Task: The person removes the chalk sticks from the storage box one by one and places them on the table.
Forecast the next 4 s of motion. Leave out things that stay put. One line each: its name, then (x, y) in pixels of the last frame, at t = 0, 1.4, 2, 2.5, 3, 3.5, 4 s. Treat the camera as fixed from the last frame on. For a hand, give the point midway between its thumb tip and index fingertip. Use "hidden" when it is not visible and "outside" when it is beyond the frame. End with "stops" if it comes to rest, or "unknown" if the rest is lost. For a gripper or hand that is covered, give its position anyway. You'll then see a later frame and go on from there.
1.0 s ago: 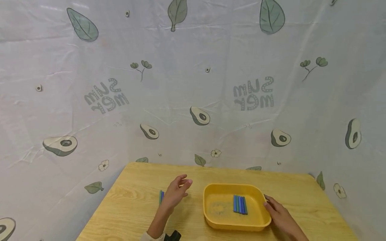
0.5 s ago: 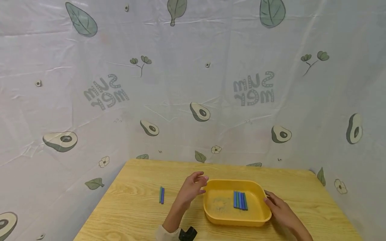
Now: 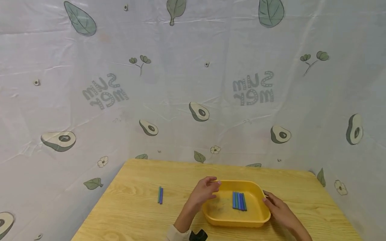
left hand: (223, 180) (233, 183) (235, 187) (239, 194) (239, 198) stops

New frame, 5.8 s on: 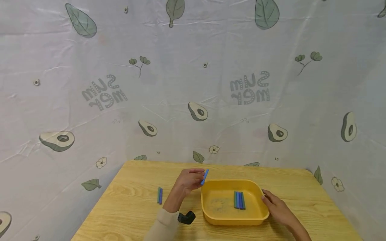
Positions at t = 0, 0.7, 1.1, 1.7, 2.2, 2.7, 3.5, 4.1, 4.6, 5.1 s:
light blue chalk stick: (205, 177) (184, 180) (175, 182) (162, 180) (152, 183) (152, 187) (155, 193) stops
left hand: (209, 174) (187, 177) (179, 179) (165, 178) (154, 180) (154, 183) (157, 189) (158, 189) (157, 187) (157, 185)

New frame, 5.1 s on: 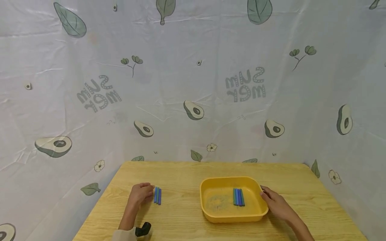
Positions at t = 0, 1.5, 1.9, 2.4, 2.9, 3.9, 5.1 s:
left hand: (156, 184) (198, 169) (210, 167) (221, 169) (230, 175) (237, 183) (239, 192)

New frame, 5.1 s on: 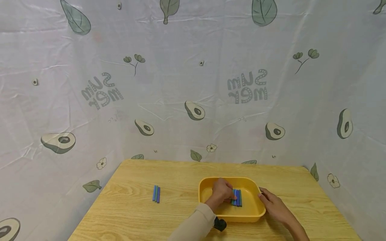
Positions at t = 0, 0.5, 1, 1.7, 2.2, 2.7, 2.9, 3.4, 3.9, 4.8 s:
green chalk stick: (233, 199) (233, 198) (234, 195) (223, 184) (208, 182) (196, 181) (191, 181) (182, 182) (175, 182) (168, 182)
left hand: (238, 193) (238, 194) (239, 192) (229, 180) (213, 178) (200, 178) (195, 178) (186, 178) (179, 179) (172, 178)

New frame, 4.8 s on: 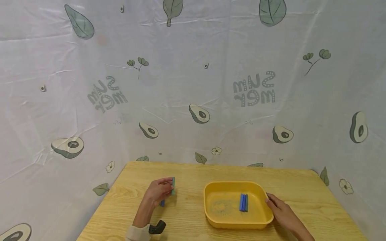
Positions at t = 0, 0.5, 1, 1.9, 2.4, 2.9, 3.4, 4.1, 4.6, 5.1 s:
green chalk stick: (173, 185) (171, 185) (163, 183) (159, 185) (156, 193) (156, 195) stops
left hand: (176, 182) (175, 181) (166, 180) (162, 182) (159, 188) (159, 190) (160, 192) (160, 190) (162, 183) (166, 183)

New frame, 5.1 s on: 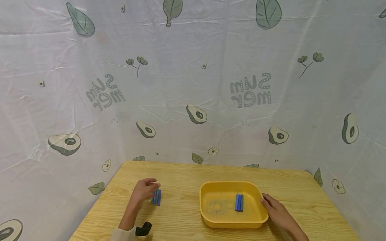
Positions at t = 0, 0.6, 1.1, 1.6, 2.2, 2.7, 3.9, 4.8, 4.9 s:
left hand: (162, 182) (173, 182) (187, 178) (209, 177) (229, 180) (239, 189) (242, 200) stops

